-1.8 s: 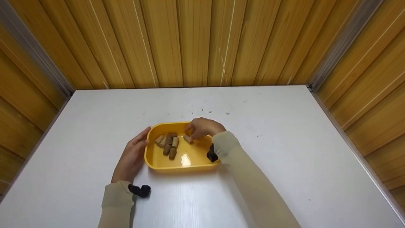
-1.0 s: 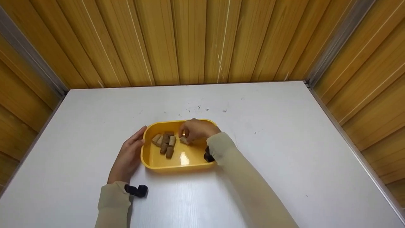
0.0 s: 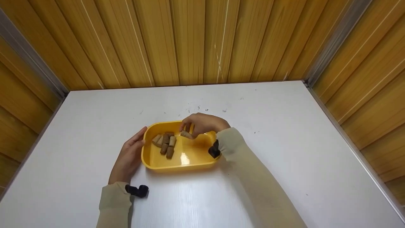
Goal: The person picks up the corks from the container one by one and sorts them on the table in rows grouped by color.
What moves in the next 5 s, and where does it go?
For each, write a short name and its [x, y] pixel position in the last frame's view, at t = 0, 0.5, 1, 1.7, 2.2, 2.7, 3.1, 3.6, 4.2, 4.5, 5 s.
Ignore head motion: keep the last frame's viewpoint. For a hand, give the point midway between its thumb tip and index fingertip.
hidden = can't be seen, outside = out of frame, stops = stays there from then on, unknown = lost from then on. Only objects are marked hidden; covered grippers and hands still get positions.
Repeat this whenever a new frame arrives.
light tan cork: [187, 135] [196, 124] [209, 119] [226, 119] [231, 124] stops
right hand: [190, 138] [199, 127] [212, 121] [229, 122] [234, 126] [235, 127] [235, 128] [235, 126] [231, 119] [225, 116] [213, 117]

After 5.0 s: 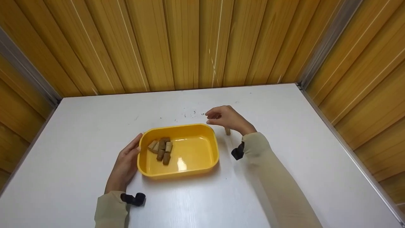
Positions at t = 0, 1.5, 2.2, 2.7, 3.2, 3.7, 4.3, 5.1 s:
light tan cork: [168, 146] [168, 146] [169, 149] [171, 149] [174, 148] [179, 141] [193, 134] [205, 128]
right hand: [209, 121] [174, 149] [173, 153] [175, 153] [176, 150] [182, 143] [197, 136] [210, 131]

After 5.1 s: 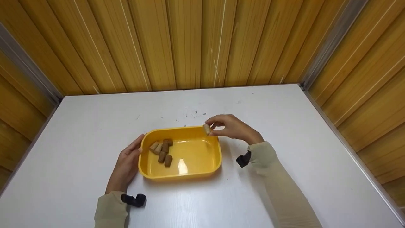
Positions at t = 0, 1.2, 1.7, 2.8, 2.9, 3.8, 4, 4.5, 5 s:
light tan cork: [207, 129] [234, 127] [238, 129] stops
right hand: [211, 132] [238, 129] [242, 130] [242, 130] [243, 131] [240, 126] [236, 125] [221, 124] [204, 128]

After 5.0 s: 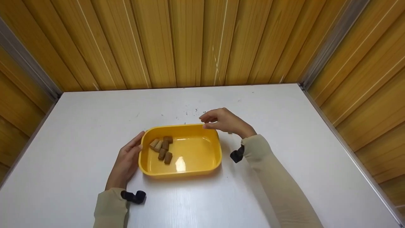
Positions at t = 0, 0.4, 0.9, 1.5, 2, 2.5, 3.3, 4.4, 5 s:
right hand: [205, 126] [192, 135] [175, 143] [163, 142] [161, 144] [159, 150] [160, 155] [164, 153] [167, 146]

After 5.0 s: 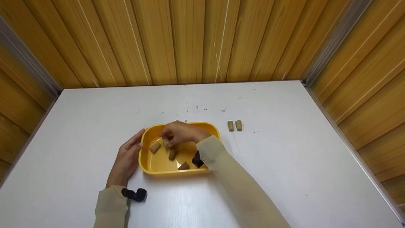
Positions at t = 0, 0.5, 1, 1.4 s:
light tan cork: [166, 142] [168, 140] [172, 136] [179, 132]
right hand: [167, 144] [169, 142] [174, 139] [181, 135]

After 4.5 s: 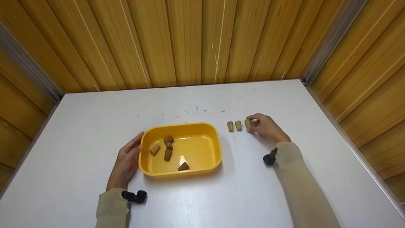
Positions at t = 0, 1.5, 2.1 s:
right hand: [252, 126] [249, 118] [233, 114]

